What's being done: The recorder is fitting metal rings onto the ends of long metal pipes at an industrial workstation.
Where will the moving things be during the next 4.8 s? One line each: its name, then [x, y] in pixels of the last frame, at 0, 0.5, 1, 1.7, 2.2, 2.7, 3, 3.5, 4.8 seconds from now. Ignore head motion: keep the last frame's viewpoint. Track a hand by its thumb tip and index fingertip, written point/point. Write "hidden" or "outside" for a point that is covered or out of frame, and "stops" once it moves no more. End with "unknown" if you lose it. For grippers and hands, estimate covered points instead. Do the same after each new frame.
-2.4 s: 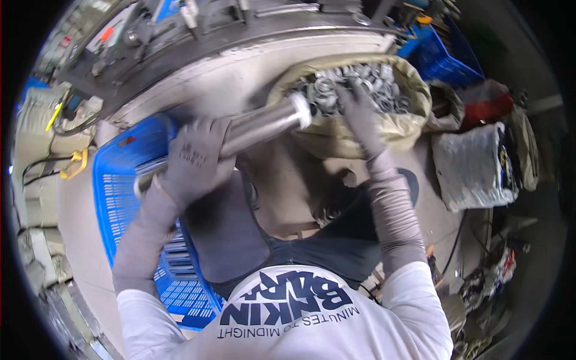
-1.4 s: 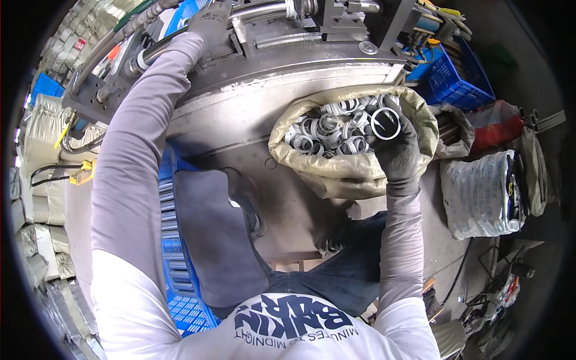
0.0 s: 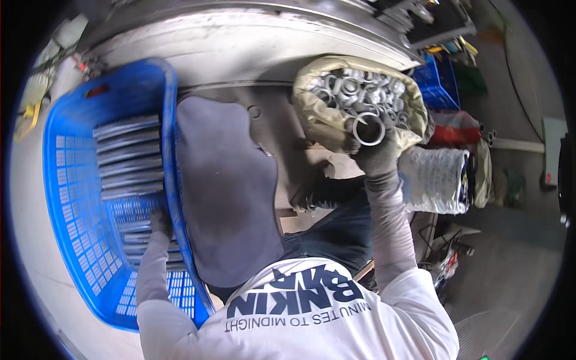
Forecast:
shiny steel pipe: [148, 226] [186, 190] [268, 180] [253, 178] [291, 130] [321, 63] [304, 145] [276, 152] [272, 162]
silver threaded metal ring: [368, 129] [345, 149] [341, 167] [325, 166] [378, 146] [375, 140] [230, 199] [176, 197] [167, 195]
silver threaded metal ring: hidden hidden hidden hidden hidden hidden hidden [373, 115] [353, 147]
left hand: [174, 208]/[174, 201] [225, 180]/[223, 142] [301, 185]/[306, 155] [297, 185]/[304, 156] [295, 180]/[287, 154] [319, 6]/outside [324, 152]/[319, 125] [304, 156]/[302, 133] [302, 167]/[304, 143]
right hand: [385, 116]/[360, 113] [357, 132]/[329, 125] [346, 156]/[331, 146] [330, 149]/[318, 145] [368, 137]/[376, 126] [348, 107]/[353, 94] [344, 83]/[348, 74] [371, 116]/[370, 102] [362, 132]/[348, 129]

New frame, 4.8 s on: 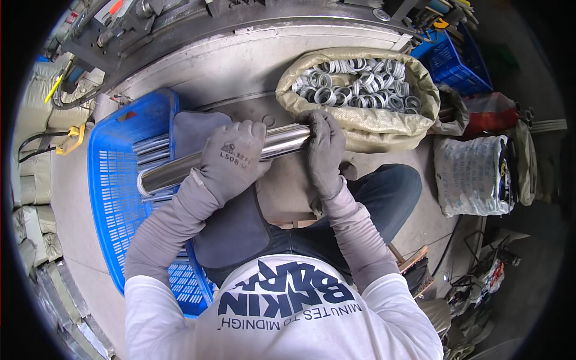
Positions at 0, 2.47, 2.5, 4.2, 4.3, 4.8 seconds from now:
shiny steel pipe: [227, 157] hidden hidden outside stops
shiny steel pipe: hidden [176, 200] [173, 201] [212, 128] [191, 106] [233, 150]
silver threaded metal ring: [144, 183] hidden hidden outside stops
silver threaded metal ring: hidden [311, 133] [309, 133] [326, 131] [303, 125] [154, 193]
left hand: [264, 161]/[257, 137] [194, 215]/[191, 208] [188, 211]/[185, 204] [191, 160]/[183, 136] [144, 105]/[160, 69] [252, 160]/[250, 126]
right hand: [317, 117]/[303, 118] [320, 110]/[296, 111] [318, 111]/[294, 112] [322, 113]/[311, 110] [311, 103]/[291, 106] [363, 85]/[370, 69]

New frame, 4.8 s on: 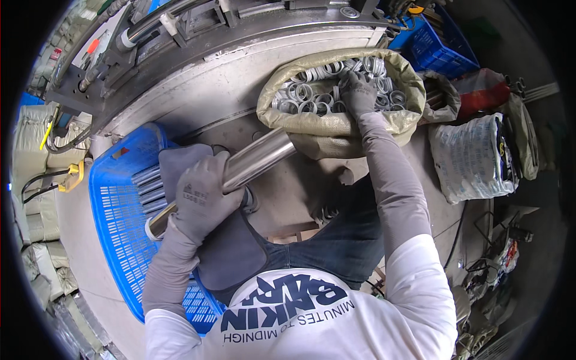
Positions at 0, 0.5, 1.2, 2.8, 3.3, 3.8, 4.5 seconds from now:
shiny steel pipe: [218, 180] [213, 186] [217, 195] [189, 52] outside hidden hidden
silver threaded metal ring: [151, 229] [152, 227] [153, 229] [92, 120] [119, 36] hidden hidden
silver threaded metal ring: hidden [317, 121] [310, 146] [305, 22] outside hidden hidden
silver threaded metal ring: hidden hidden hidden hidden [361, 79] [352, 81] [341, 122]
left hand: [238, 187]/[230, 155] [238, 187]/[229, 157] [242, 190]/[235, 159] [202, 69]/[198, 34] [199, 5]/outside [160, 134]/[150, 116] [205, 227]/[203, 222]
right hand: [345, 89]/[349, 72] [320, 145]/[330, 94] [307, 165]/[298, 131] [365, 99]/[373, 96] [361, 80]/[363, 66] [349, 83]/[348, 67] [331, 128]/[328, 108]

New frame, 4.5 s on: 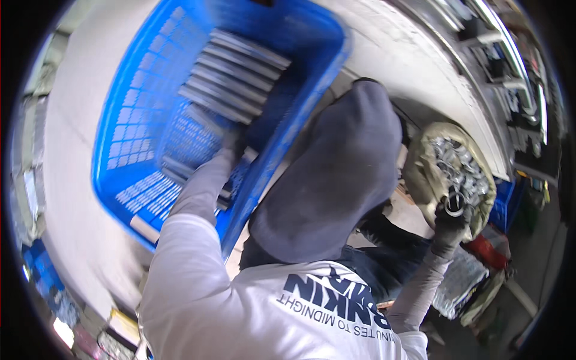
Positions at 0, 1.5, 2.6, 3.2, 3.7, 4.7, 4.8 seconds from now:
shiny steel pipe: [220, 131] [423, 211] [416, 203] [438, 173] [550, 168] [448, 218] [446, 218]
silver threaded metal ring: [455, 204] [460, 231] [461, 235] [464, 228] [461, 174] [422, 221] [421, 220]
silver threaded metal ring: hidden hidden hidden hidden [467, 184] [463, 221] [462, 221]
left hand: [237, 141]/[237, 135] [405, 203]/[425, 183] [398, 204]/[417, 185] [412, 229]/[424, 209] [514, 164]/[527, 146] [413, 208]/[440, 185] [413, 209]/[439, 185]
right hand: [445, 199]/[456, 188] [448, 212]/[445, 193] [448, 211]/[445, 194] [455, 205]/[454, 190] [459, 182]/[461, 186] [474, 222]/[469, 202] [473, 220]/[469, 202]

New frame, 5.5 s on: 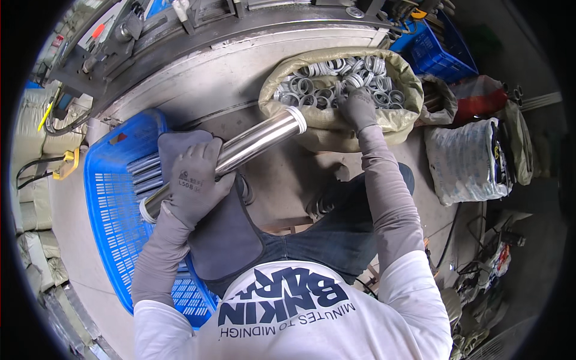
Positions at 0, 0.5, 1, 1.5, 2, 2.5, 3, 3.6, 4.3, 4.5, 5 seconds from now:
shiny steel pipe: [219, 162] [178, 17] outside [182, 2] stops
shiny steel pipe: hidden hidden hidden hidden [165, 213] [181, 227] [155, 213] [203, 190] [210, 157] [208, 127] [211, 132]
silver threaded metal ring: [147, 211] [99, 87] [125, 15] [140, 21] stops
silver threaded metal ring: [296, 121] outside outside hidden hidden hidden hidden hidden hidden hidden hidden
silver threaded metal ring: [354, 82] [364, 87] [362, 89] [361, 92] [356, 104] [317, 114] [290, 135] [275, 162] [296, 146] [317, 128] [143, 194]
left hand: [229, 175]/[218, 143] [204, 41]/[199, 2] outside [194, 50]/[194, 24] [178, 216]/[175, 209] [193, 224]/[192, 221] [149, 187]/[145, 180] [259, 187]/[253, 154] [256, 203]/[253, 172] [188, 170]/[193, 140] [217, 149]/[204, 111]
right hand: [341, 90]/[347, 87] [368, 85]/[362, 73] [374, 84]/[358, 69] [384, 78]/[350, 70] [348, 112]/[353, 85] [320, 92]/[299, 99] [298, 110]/[272, 122] [276, 147]/[261, 142] [292, 133]/[283, 131] [317, 112]/[297, 111] [342, 93]/[357, 95]

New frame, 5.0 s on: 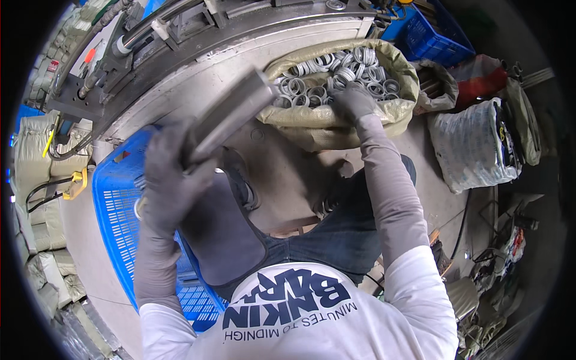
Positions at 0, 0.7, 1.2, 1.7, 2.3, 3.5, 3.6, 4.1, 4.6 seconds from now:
shiny steel pipe: [198, 144] [219, 173] [228, 175] [229, 173] [229, 175] [166, 10] [168, 9] outside outside
silver threaded metal ring: [140, 209] [147, 216] [151, 212] [151, 212] [152, 211] [110, 46] [112, 44] hidden hidden
silver threaded metal ring: hidden [345, 87] [315, 136] [304, 120] [310, 142] hidden hidden hidden hidden
silver threaded metal ring: hidden hidden hidden hidden hidden [333, 99] [332, 100] [342, 115] [350, 90]
left hand: [206, 160]/[190, 126] [234, 182]/[225, 149] [239, 187]/[232, 150] [241, 184]/[235, 149] [246, 185]/[239, 146] [188, 3]/outside [190, 2]/outside [196, 28]/[194, 5] [176, 218]/[173, 214]
right hand: [333, 88]/[350, 88] [352, 83]/[344, 67] [325, 123]/[294, 100] [314, 113]/[309, 111] [307, 122]/[291, 125] [327, 106]/[335, 84] [323, 107]/[330, 82] [339, 121]/[338, 110] [351, 97]/[349, 81]

